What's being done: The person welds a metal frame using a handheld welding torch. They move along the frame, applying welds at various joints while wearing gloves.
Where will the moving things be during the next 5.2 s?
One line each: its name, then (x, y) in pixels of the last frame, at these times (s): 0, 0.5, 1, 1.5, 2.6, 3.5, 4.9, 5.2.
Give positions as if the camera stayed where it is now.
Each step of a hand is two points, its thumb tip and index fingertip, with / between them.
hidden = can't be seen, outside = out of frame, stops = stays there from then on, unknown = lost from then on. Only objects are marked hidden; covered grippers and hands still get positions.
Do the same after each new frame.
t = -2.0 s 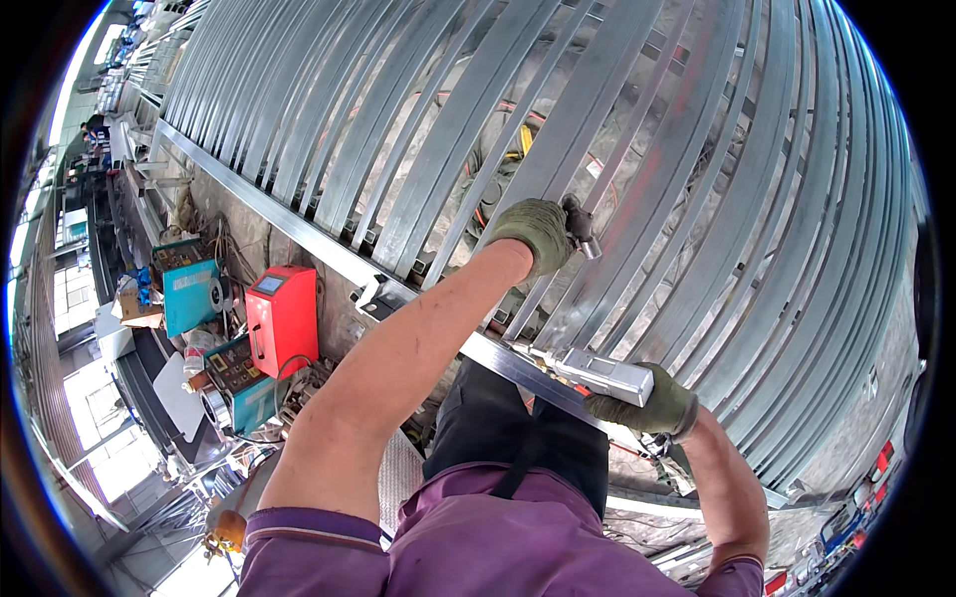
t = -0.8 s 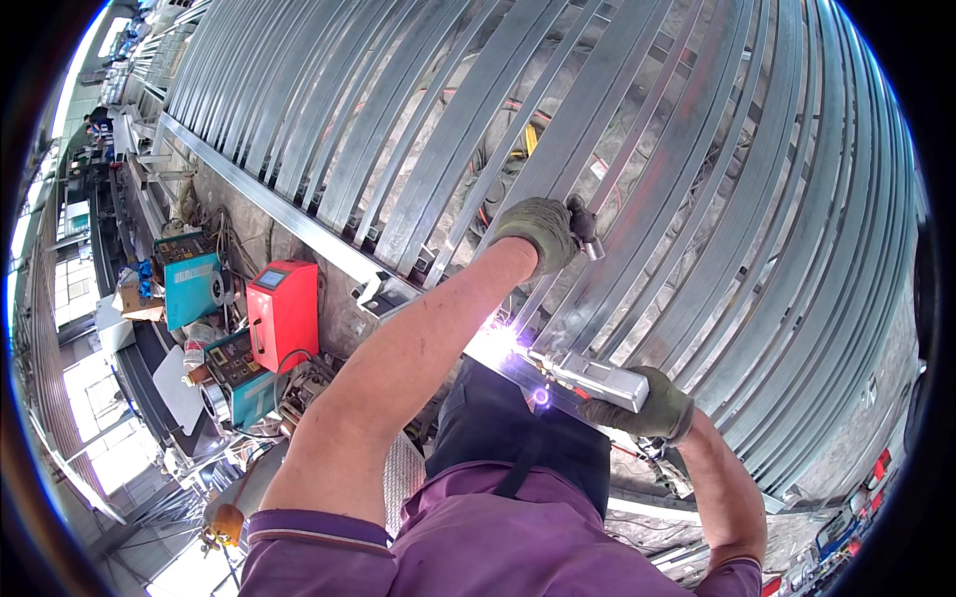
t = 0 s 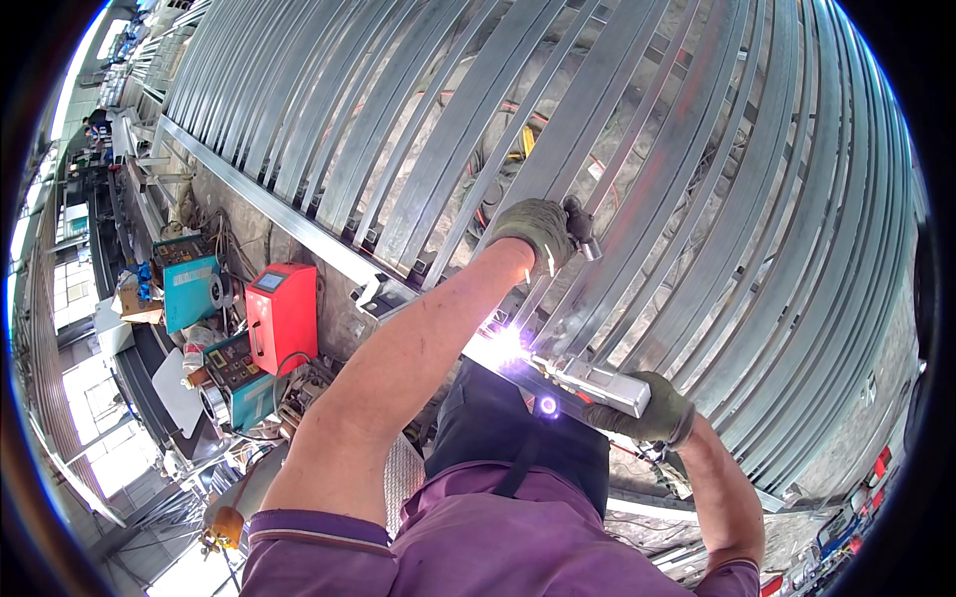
silver handheld welding torch: (600, 385) (603, 390) (663, 401) (702, 426) (723, 459) (729, 471) (703, 438) (806, 401)
hammer with metal handle: (578, 228) (577, 227) (577, 229) (571, 212) (469, 437) (566, 336) (577, 349) (498, 406)
left hand: (571, 241)/(559, 234) (567, 242)/(554, 233) (573, 241)/(558, 226) (573, 230)/(564, 215) (488, 445)/(483, 441) (575, 351)/(567, 339) (581, 366)/(570, 353) (516, 416)/(505, 406)
right hand: (590, 423)/(595, 399) (593, 427)/(597, 403) (634, 427)/(651, 413) (663, 439)/(680, 429) (699, 465)/(711, 455) (706, 467)/(711, 464) (675, 450)/(683, 437) (776, 429)/(775, 414)

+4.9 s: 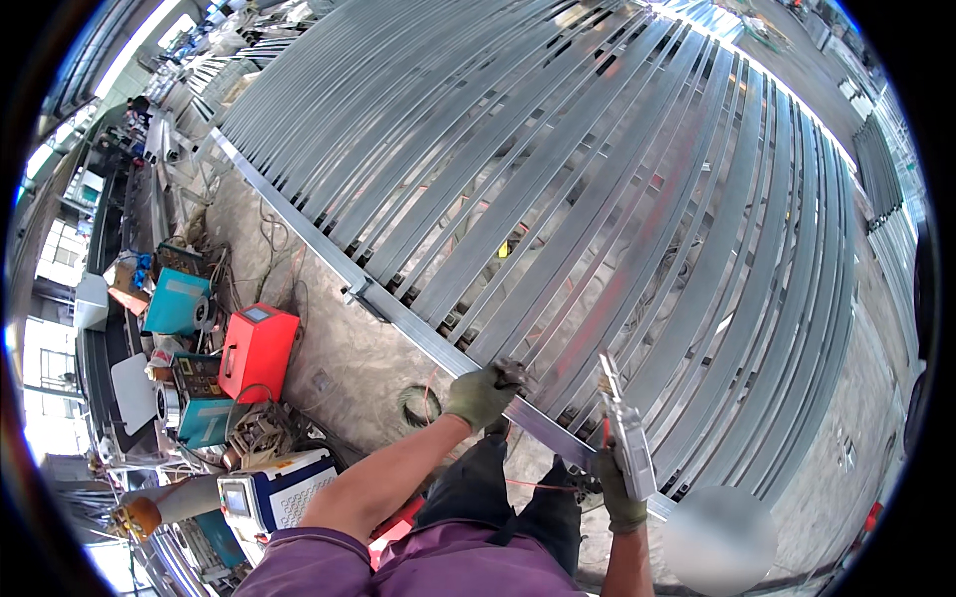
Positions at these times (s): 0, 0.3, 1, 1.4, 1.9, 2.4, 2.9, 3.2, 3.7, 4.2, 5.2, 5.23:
silver handheld welding torch: (629, 442) (715, 365) (625, 347) (596, 361) (559, 353) (543, 361) (542, 364) (542, 367) (543, 369) (545, 370) stops
hammer with metal handle: (511, 373) (436, 409) (462, 297) (509, 282) (516, 288) stops
left hand: (513, 387)/(505, 378) (451, 419)/(443, 412) (473, 311)/(465, 316) (513, 293)/(507, 299) (523, 294)/(507, 306) (517, 295)/(503, 301) (518, 295)/(500, 303) (518, 296)/(502, 302) (517, 296)/(502, 301) stops
right hand: (602, 453)/(609, 443) (689, 394)/(687, 385) (616, 382)/(614, 372) (594, 395)/(586, 382) (551, 373)/(547, 375) (535, 381)/(526, 382) (534, 387)/(529, 385) (535, 395)/(529, 385) (536, 398)/(530, 387) (540, 401)/(532, 388) stops

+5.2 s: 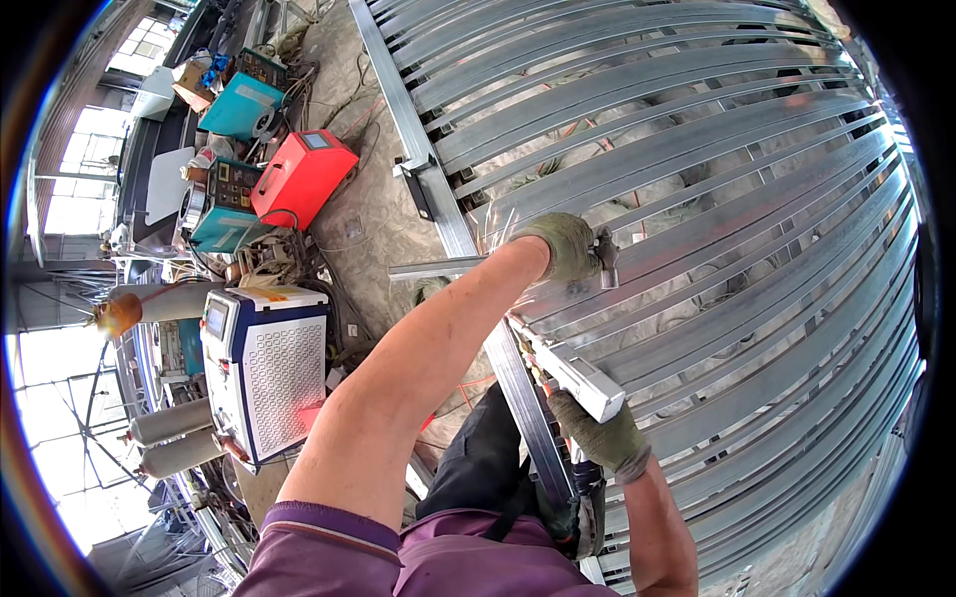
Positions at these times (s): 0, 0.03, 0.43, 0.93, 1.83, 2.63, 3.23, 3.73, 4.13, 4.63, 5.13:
silver handheld welding torch: (578, 381) (578, 381) (578, 383) (581, 387) (581, 394) (584, 400) (586, 404) (586, 408) (586, 411) stops
right hand: (552, 410)/(554, 384) (552, 411)/(554, 385) (552, 412)/(555, 388) (555, 413)/(556, 392) (557, 421)/(557, 401) (559, 427)/(560, 409) (560, 432)/(562, 410) (563, 434)/(563, 414) (562, 440)/(564, 419) stops

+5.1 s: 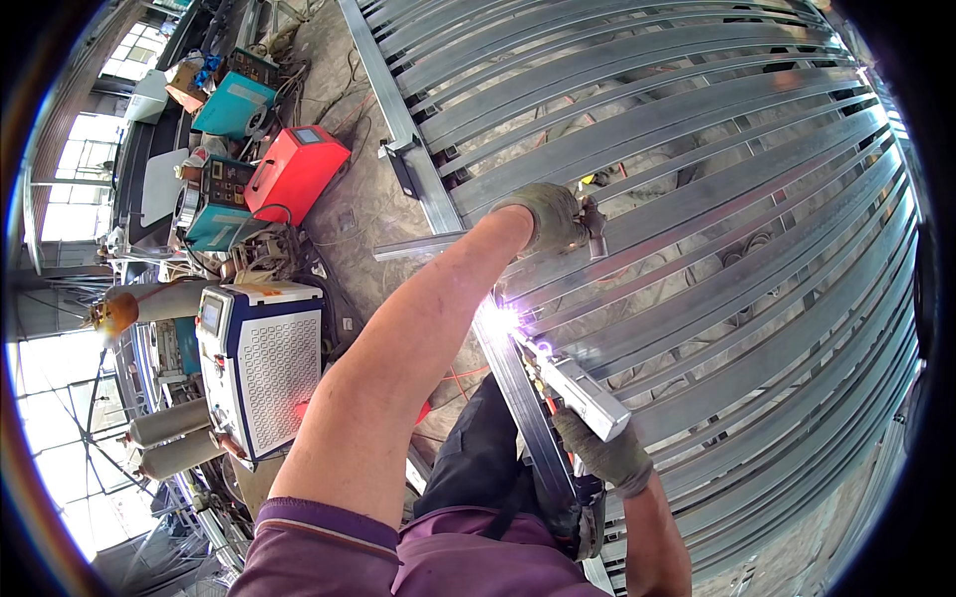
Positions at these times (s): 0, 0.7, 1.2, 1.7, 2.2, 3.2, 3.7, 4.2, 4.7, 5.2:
silver handheld welding torch: (583, 396) (623, 414) (612, 426) (592, 410) (586, 410) (585, 415) (587, 418) (588, 423) (607, 433) (625, 457)
hammer with metal handle: (592, 227) (603, 269) (620, 295) (619, 296) (619, 294) (619, 293) (621, 292) (617, 285) (617, 288) (592, 292)
left hand: (591, 236)/(573, 229) (602, 276)/(575, 274) (614, 301)/(586, 296) (614, 303)/(589, 296) (617, 304)/(586, 297) (608, 298)/(596, 298) (610, 294)/(607, 291) (604, 282)/(609, 275) (618, 299)/(596, 288) (587, 303)/(560, 293)
right hand: (558, 426)/(558, 405) (602, 438)/(598, 436) (587, 455)/(588, 434) (566, 439)/(566, 417) (564, 438)/(563, 418) (561, 444)/(561, 419) (562, 448)/(564, 422) (563, 452)/(565, 426) (584, 459)/(583, 438) (602, 477)/(600, 465)

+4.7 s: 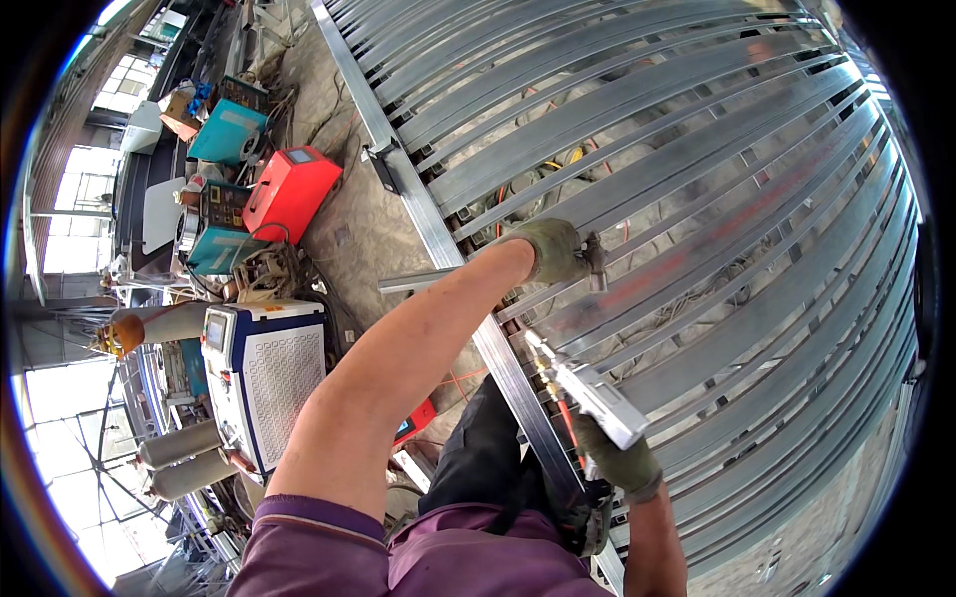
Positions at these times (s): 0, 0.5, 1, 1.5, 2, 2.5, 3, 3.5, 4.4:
silver handheld welding torch: (596, 400) (618, 425) (611, 414) (593, 407) (588, 403) (584, 405) (583, 407) (584, 409) (585, 415)
hammer with metal handle: (592, 260) (567, 266) stops
left hand: (593, 270)/(572, 264) (562, 275)/(537, 270) (558, 286)/(540, 279) (559, 285)/(540, 278) (551, 286)/(535, 280) (548, 284)/(536, 277) (552, 282)/(535, 277) (547, 284)/(537, 278) (552, 277)/(536, 277)
right hand: (575, 428)/(573, 408) (597, 447)/(594, 437) (592, 441)/(589, 425) (574, 432)/(574, 415) (569, 430)/(566, 404) (566, 431)/(563, 408) (564, 436)/(563, 411) stops

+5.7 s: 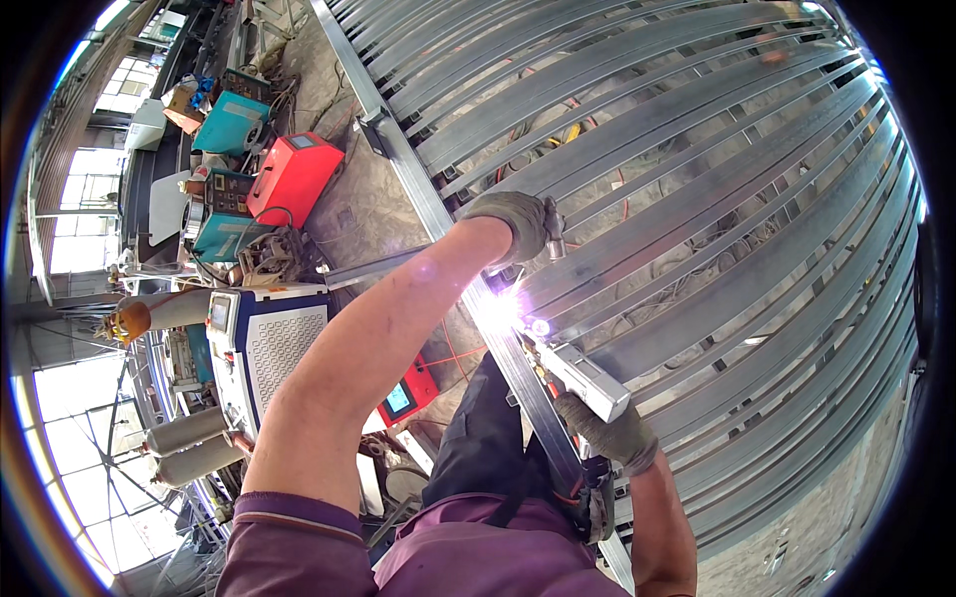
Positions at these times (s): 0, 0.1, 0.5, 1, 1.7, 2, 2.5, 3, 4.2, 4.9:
silver handheld welding torch: (583, 379) (583, 380) (584, 383) (587, 386) (588, 390) (589, 390) (590, 395) (591, 397) (595, 405) (596, 408)
right hand: (560, 408)/(558, 382) (560, 409)/(559, 384) (562, 411)/(560, 385) (564, 414)/(562, 387) (567, 419)/(565, 392) (568, 419)/(567, 393) (570, 423)/(569, 397) (570, 427)/(569, 400) (572, 434)/(573, 409) (572, 438)/(573, 411)

